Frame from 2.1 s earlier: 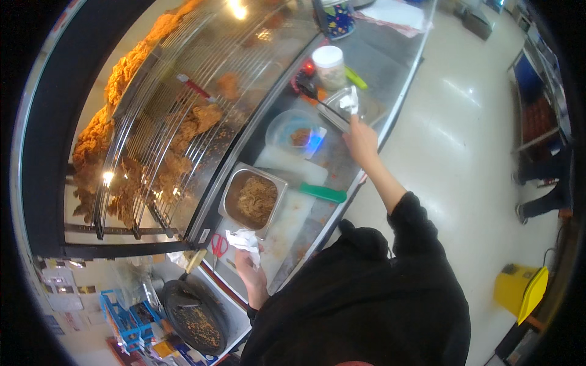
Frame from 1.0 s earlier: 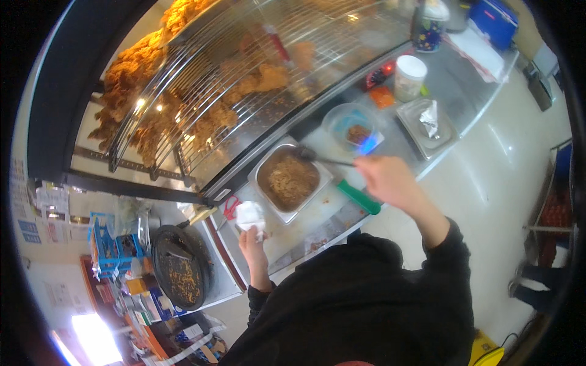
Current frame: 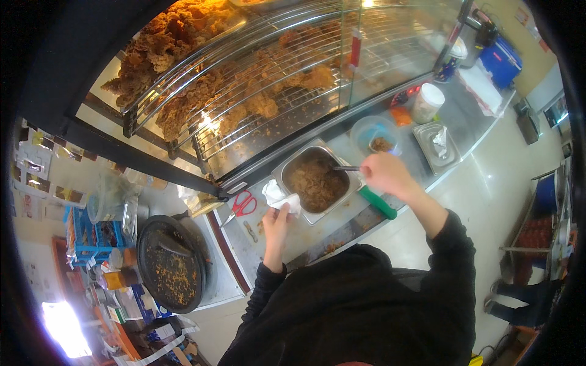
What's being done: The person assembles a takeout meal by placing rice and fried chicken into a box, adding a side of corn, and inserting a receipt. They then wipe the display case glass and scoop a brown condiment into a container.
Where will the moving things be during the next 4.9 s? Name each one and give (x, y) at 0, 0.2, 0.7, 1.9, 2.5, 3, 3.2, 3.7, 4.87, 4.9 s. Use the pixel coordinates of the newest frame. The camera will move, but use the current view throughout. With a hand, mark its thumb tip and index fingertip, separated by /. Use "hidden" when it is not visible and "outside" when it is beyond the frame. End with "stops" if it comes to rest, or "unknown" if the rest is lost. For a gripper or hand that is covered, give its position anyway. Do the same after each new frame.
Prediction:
black long-handled spoon: (351, 168) (337, 173) (342, 177) (349, 171) (398, 155) (407, 147) (409, 144) (328, 185) (340, 178) (341, 178)
crumpled white paper towel: (280, 198) (281, 196) (282, 197) (280, 197) (282, 194) (282, 196) (283, 196) (266, 196) (282, 200) (281, 199)
left hand: (287, 204)/(287, 202) (288, 203)/(287, 202) (288, 203)/(289, 205) (285, 204)/(285, 203) (290, 201)/(289, 197) (290, 203)/(289, 200) (289, 203)/(288, 200) (271, 205)/(271, 203) (290, 205)/(287, 201) (290, 206)/(287, 201)
right hand: (363, 176)/(366, 175) (348, 179)/(353, 180) (346, 179)/(349, 179) (366, 176)/(367, 183) (419, 169)/(416, 176) (423, 163)/(423, 159) (425, 162)/(425, 161) (339, 202)/(340, 201) (349, 176)/(350, 176) (351, 177)/(351, 177)

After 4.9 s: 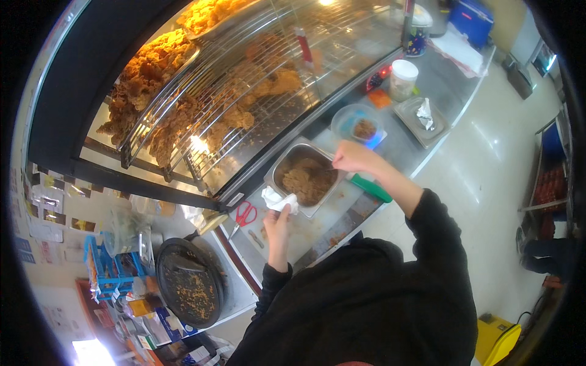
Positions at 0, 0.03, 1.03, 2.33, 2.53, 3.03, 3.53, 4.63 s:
black long-handled spoon: (329, 168) (330, 169) (337, 165) (344, 168) (364, 148) (389, 129) (346, 167) (325, 163)
crumpled white paper towel: (278, 200) (278, 200) (279, 197) (279, 197) (278, 197) (277, 200) (263, 211) (281, 210)
left hand: (287, 204)/(285, 201) (287, 205)/(285, 201) (289, 203)/(288, 200) (287, 203)/(286, 198) (287, 203)/(286, 199) (282, 206)/(281, 201) (262, 217)/(262, 214) (282, 214)/(275, 211)
right hand: (337, 165)/(339, 165) (339, 165)/(340, 165) (359, 167)/(354, 166) (370, 170)/(366, 168) (392, 157)/(389, 155) (405, 142)/(403, 137) (368, 175)/(364, 173) (335, 173)/(335, 175)

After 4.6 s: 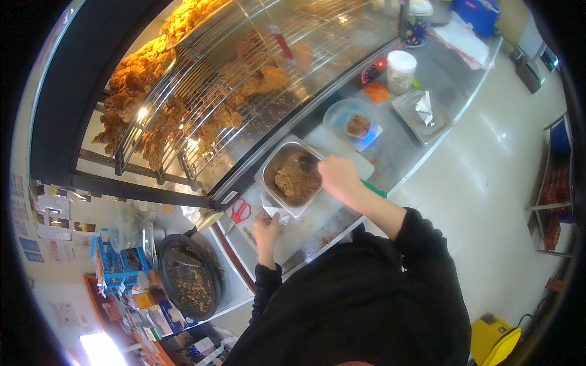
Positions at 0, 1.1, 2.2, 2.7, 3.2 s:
black long-handled spoon: (315, 165) (371, 135) (325, 180) (325, 180) hidden
small clear plastic cup: (358, 126) (358, 126) (352, 128) (353, 125) (317, 178)
left hand: (277, 214)/(270, 210) (274, 209)/(266, 204) (276, 211)/(265, 206) (267, 219)/(246, 214) (312, 217)/(277, 184)
right hand: (326, 174)/(326, 176) (397, 149)/(393, 143) (348, 149)/(348, 129) (355, 138)/(350, 103) (328, 192)/(301, 155)

